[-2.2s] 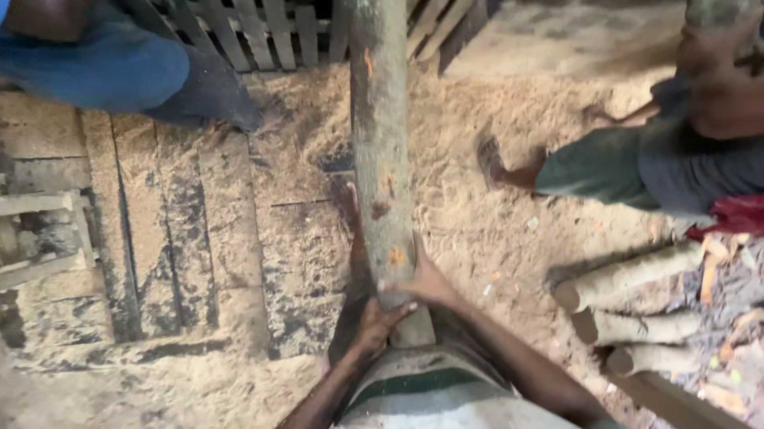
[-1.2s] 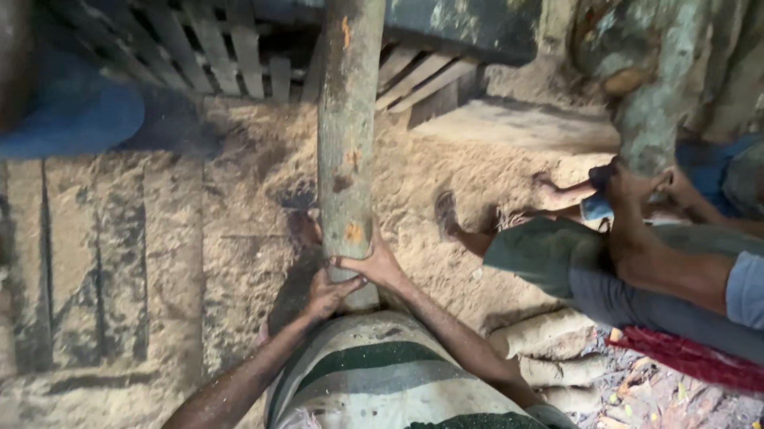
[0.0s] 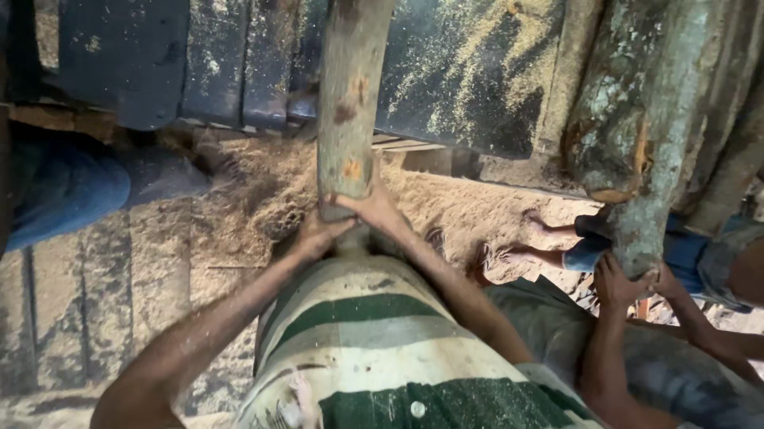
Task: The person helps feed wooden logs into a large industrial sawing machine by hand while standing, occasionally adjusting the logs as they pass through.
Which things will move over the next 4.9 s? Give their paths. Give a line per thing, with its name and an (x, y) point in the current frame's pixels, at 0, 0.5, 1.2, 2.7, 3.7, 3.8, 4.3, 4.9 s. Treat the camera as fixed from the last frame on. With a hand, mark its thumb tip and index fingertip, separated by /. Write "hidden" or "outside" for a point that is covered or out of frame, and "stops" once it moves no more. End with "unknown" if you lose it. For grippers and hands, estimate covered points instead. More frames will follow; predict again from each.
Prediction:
slim grey-green log: (349, 113) (372, 45) (411, 8) (171, 134) (296, 296) (305, 291) (315, 270) (313, 267)
left hand: (353, 221)/(349, 201) (381, 134)/(345, 99) (371, 119)/(357, 103) (154, 238)/(158, 208) (294, 404)/(312, 387) (314, 406)/(309, 376) (334, 401)/(297, 354) (326, 393)/(300, 351)
right hand: (333, 200)/(370, 149) (356, 91)/(389, 70) (434, 6)/outside (196, 236)/(247, 182) (283, 311)/(335, 254) (295, 294)/(344, 243) (303, 278)/(349, 231) (303, 256)/(356, 217)

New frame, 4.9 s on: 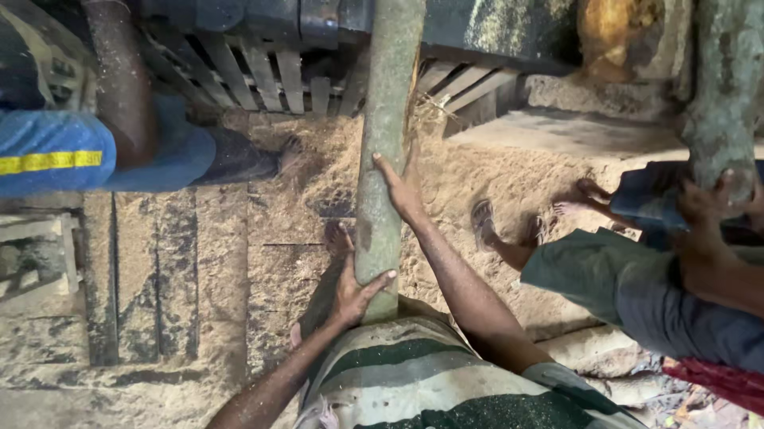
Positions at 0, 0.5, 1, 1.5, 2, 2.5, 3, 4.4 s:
slim grey-green log: (384, 161) (396, 133) (426, 53) outside outside outside outside (343, 218)
left hand: (389, 274)/(367, 249) (396, 236)/(375, 213) (426, 172)/(381, 136) (428, 70)/(379, 39) (412, 118)/(396, 100) (308, 277)/(306, 282) (257, 264)/(242, 266) (338, 352)/(329, 327)
right hand: (376, 157)/(419, 134) (398, 119)/(436, 106) (447, 46)/(458, 42) outside outside outside (483, 82)/(486, 72) (326, 215)/(368, 183)

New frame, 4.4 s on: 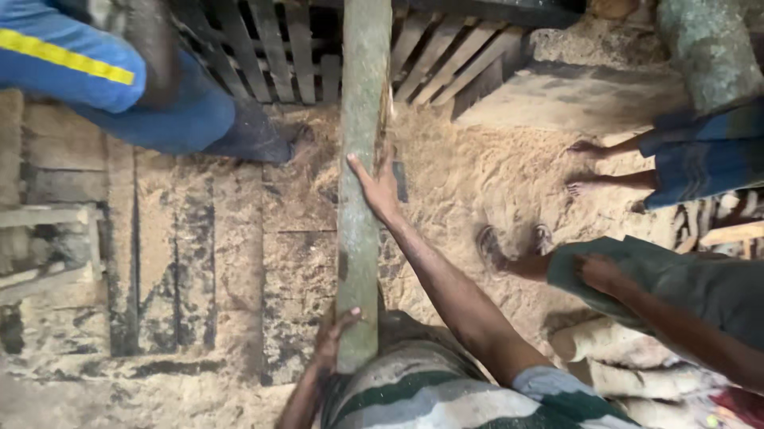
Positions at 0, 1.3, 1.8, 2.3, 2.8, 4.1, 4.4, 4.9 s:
slim grey-green log: (363, 185) (329, 96) (320, 64) (319, 40) hidden hidden hidden hidden
dark lichen-spotted log with orange knot: (611, 10) (611, 10) (611, 10) (611, 10) (611, 10) (480, 4) (463, 84) (440, 164)
left hand: (355, 313)/(345, 292) (330, 172)/(336, 174) (303, 131)/(312, 96) (296, 31)/(301, 10) (278, 11)/outside (394, 112)/(348, 80) (437, 191)/(408, 167) (448, 298)/(384, 261)
right hand: (350, 161)/(392, 137) (328, 10)/(381, 19) (313, 33)/(344, 17) (383, 11)/(390, 3) (475, 126)/(477, 122) (405, 74)/(406, 79) (434, 151)/(431, 140) (437, 245)/(424, 236)

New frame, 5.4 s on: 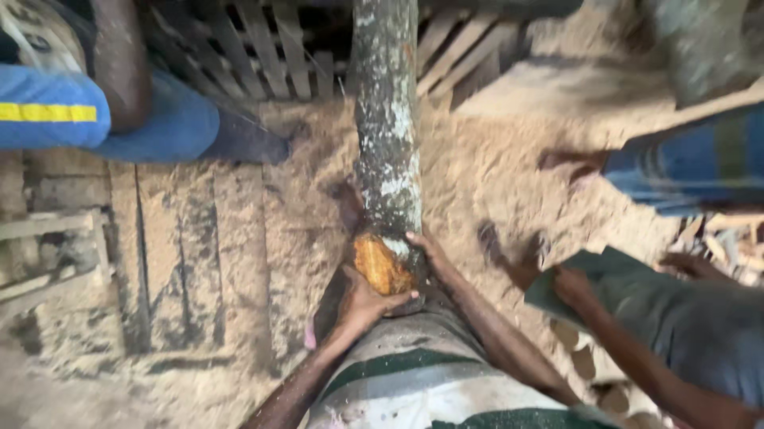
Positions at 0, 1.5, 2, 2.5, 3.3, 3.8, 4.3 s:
dark lichen-spotted log with orange knot: (388, 149) outside outside outside outside outside outside
left hand: (411, 292)/(344, 263) (456, 168)/(413, 136) (485, 81)/(451, 68) (501, 18)/(470, 25) (394, 119)/(385, 117) (330, 208)/(323, 207) (339, 191)/(327, 182)
right hand: (410, 237)/(408, 216) (459, 111)/(440, 118) (495, 53)/(503, 43) outside/(503, 4) outside (412, 37)/outside (480, 133)/(476, 128)

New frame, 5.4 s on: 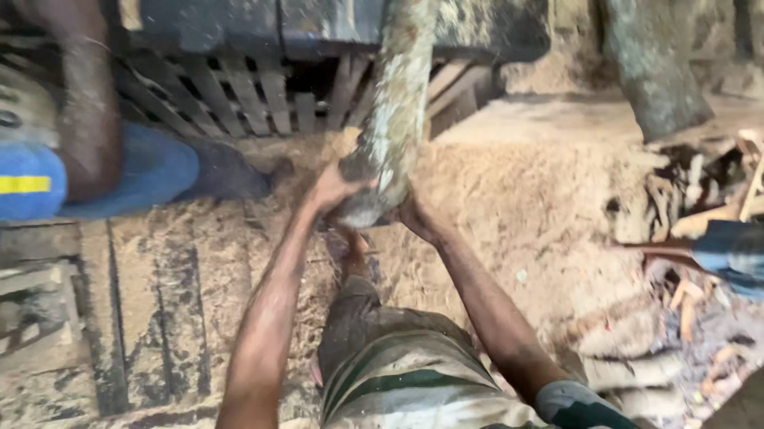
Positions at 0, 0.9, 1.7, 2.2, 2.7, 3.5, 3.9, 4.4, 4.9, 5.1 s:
dark lichen-spotted log with orange knot: (394, 113) (477, 211) (579, 119) (584, 80) (546, 91) (521, 101) (509, 95) (480, 63) (436, 28) (435, 4)
narrow dark wooden plank: (301, 26) (301, 26) (301, 26) (301, 26) (301, 26) (423, 100) (426, 122) (365, 104) (362, 83) (357, 78)
left hand: (373, 188)/(356, 164) (415, 346)/(387, 295) (472, 275)/(440, 211) (483, 197)/(456, 144) (410, 130)/(397, 139) (384, 145)/(396, 143) (382, 204)/(390, 205) (349, 207)/(340, 194) (348, 191)/(338, 178) (346, 185)/(340, 175)
right hand: (412, 171)/(387, 173) (445, 270)/(459, 257) (484, 203)/(486, 191) (489, 136)/(495, 133) (488, 128)/(504, 115) (494, 123)/(508, 104) (497, 129)/(511, 108) (489, 74)/(503, 56) (465, 9)/(472, 4) (448, 31)/(463, 20)

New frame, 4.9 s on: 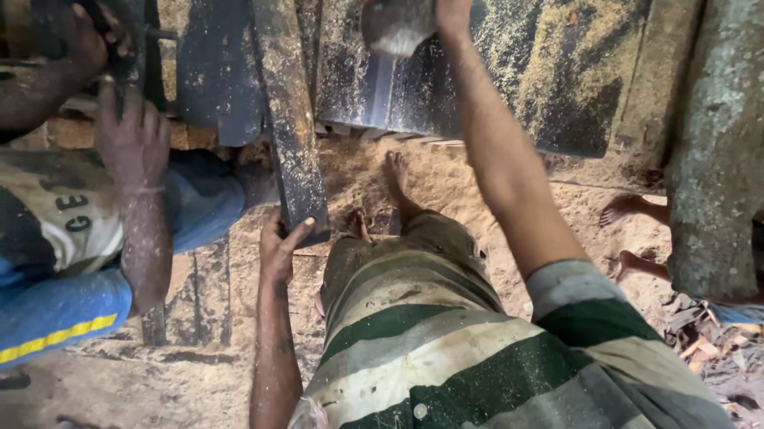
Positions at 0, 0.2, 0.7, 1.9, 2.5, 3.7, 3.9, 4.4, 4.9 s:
dark lichen-spotted log with orange knot: (399, 26) (385, 5) hidden (446, 40) (402, 172) (387, 108) (386, 99) (383, 108) (373, 115)
narrow dark wooden plank: (290, 122) (276, 123) (280, 109) (318, 53) stops
left hand: (308, 223)/(300, 207) (302, 220)/(300, 206) (303, 233)/(299, 216) (358, 234)/(349, 226) (355, 243)/(389, 248) (360, 201)/(349, 187) (400, 230)/(362, 166) (395, 182)/(358, 135) (388, 137)/(345, 102)
right hand: outside (430, 16)/outside outside (428, 20)/outside (398, 198)/(430, 177) (389, 173)/(409, 151) (373, 180)/(401, 155) (366, 145)/(400, 126) (422, 120)/(413, 111)

